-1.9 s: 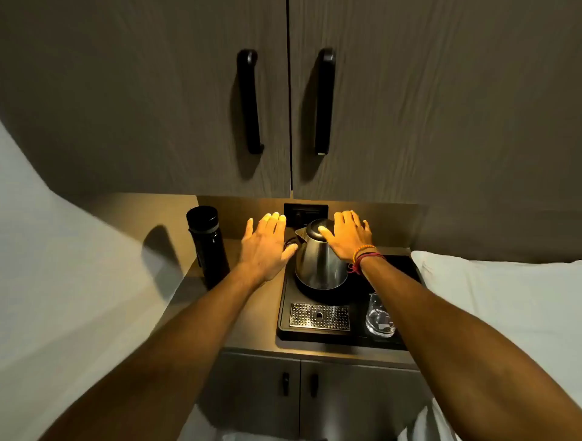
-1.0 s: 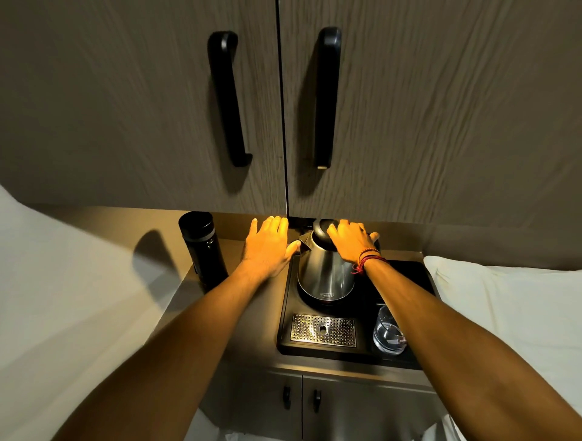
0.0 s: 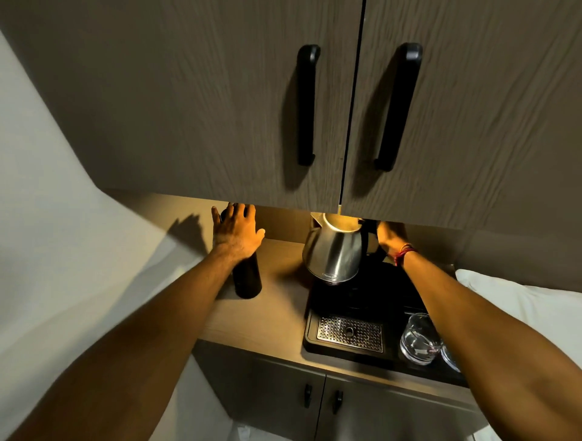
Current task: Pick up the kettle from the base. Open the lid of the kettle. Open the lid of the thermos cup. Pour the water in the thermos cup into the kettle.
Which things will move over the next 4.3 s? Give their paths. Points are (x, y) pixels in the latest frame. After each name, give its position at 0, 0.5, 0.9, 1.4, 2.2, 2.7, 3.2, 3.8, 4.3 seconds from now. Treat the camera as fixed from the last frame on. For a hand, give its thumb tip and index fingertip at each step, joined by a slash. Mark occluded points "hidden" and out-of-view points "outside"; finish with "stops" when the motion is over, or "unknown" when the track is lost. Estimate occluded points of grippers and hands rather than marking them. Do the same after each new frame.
stainless steel kettle: (336, 250) (284, 279) (274, 286) (269, 287) stops
black thermos cup: (243, 260) (243, 260) (243, 260) (243, 260) (243, 260) (243, 260) (236, 256) (228, 255) (212, 269)
round black thermos lid: (235, 216) (237, 215) (233, 213) (224, 212) (223, 220) (220, 315) stops
left hand: (263, 230)/(251, 204) (246, 228)/(250, 213) (243, 228)/(244, 210) (236, 225)/(222, 203) (238, 237)/(221, 210) (230, 330)/(220, 299) (244, 241)/(212, 225) (236, 250)/(216, 238) (228, 264)/(211, 242)
right hand: (376, 222)/(369, 237) (316, 245)/(318, 231) (284, 239)/(299, 261) (287, 242)/(294, 229) (287, 240)/(288, 219) (284, 248)/(287, 227) (292, 254)/(291, 231) (292, 261)/(292, 239) (286, 257)/(290, 242)

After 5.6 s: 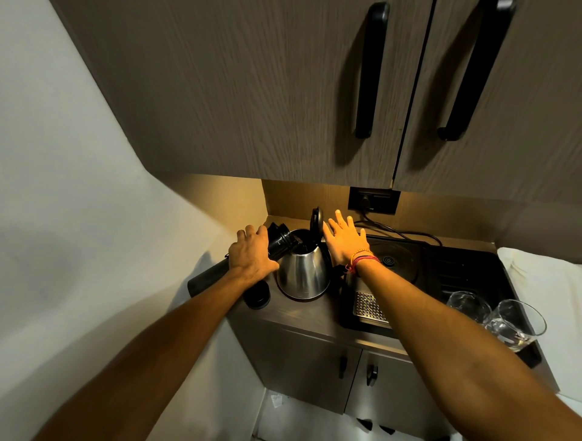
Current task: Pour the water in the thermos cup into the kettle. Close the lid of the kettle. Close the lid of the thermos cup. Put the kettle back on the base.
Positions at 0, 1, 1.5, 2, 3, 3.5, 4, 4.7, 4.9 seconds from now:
stainless steel kettle: (304, 267) (304, 267) (304, 267) (304, 267) (304, 267) (304, 267) (315, 264) (393, 250) (394, 251)
black thermos cup: (244, 262) (256, 242) (253, 247) (255, 246) stops
round black thermos lid: (256, 295) (256, 295) (256, 295) (256, 295) (252, 206) (250, 210) stops
left hand: (277, 264)/(261, 233) (275, 234)/(256, 215) (269, 243)/(246, 225) (270, 256)/(249, 240) (265, 216)/(248, 191) (278, 229)/(266, 191) (320, 260)/(308, 220) (412, 246)/(397, 204) (415, 247)/(403, 207)
right hand: (324, 237)/(330, 221) (318, 235)/(323, 219) (293, 233)/(307, 221) (281, 239)/(292, 223) (282, 245)/(295, 222) (316, 261)/(320, 238) (331, 237)/(332, 230) (428, 230)/(424, 220) (430, 233)/(429, 222)

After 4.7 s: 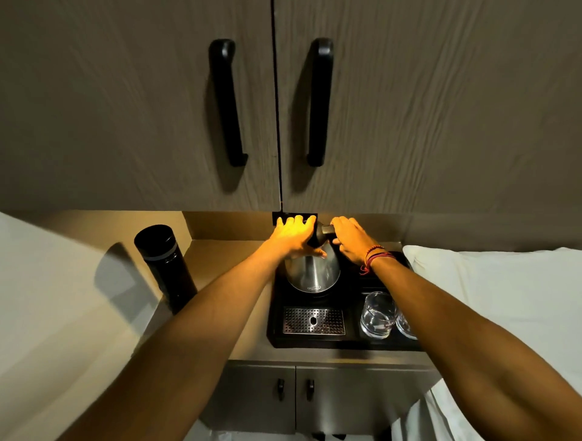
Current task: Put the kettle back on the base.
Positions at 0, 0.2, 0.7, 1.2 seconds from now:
right hand: (338, 239)/(335, 230) (341, 242)/(340, 231) (338, 241)/(337, 230) (348, 250)/(355, 225)

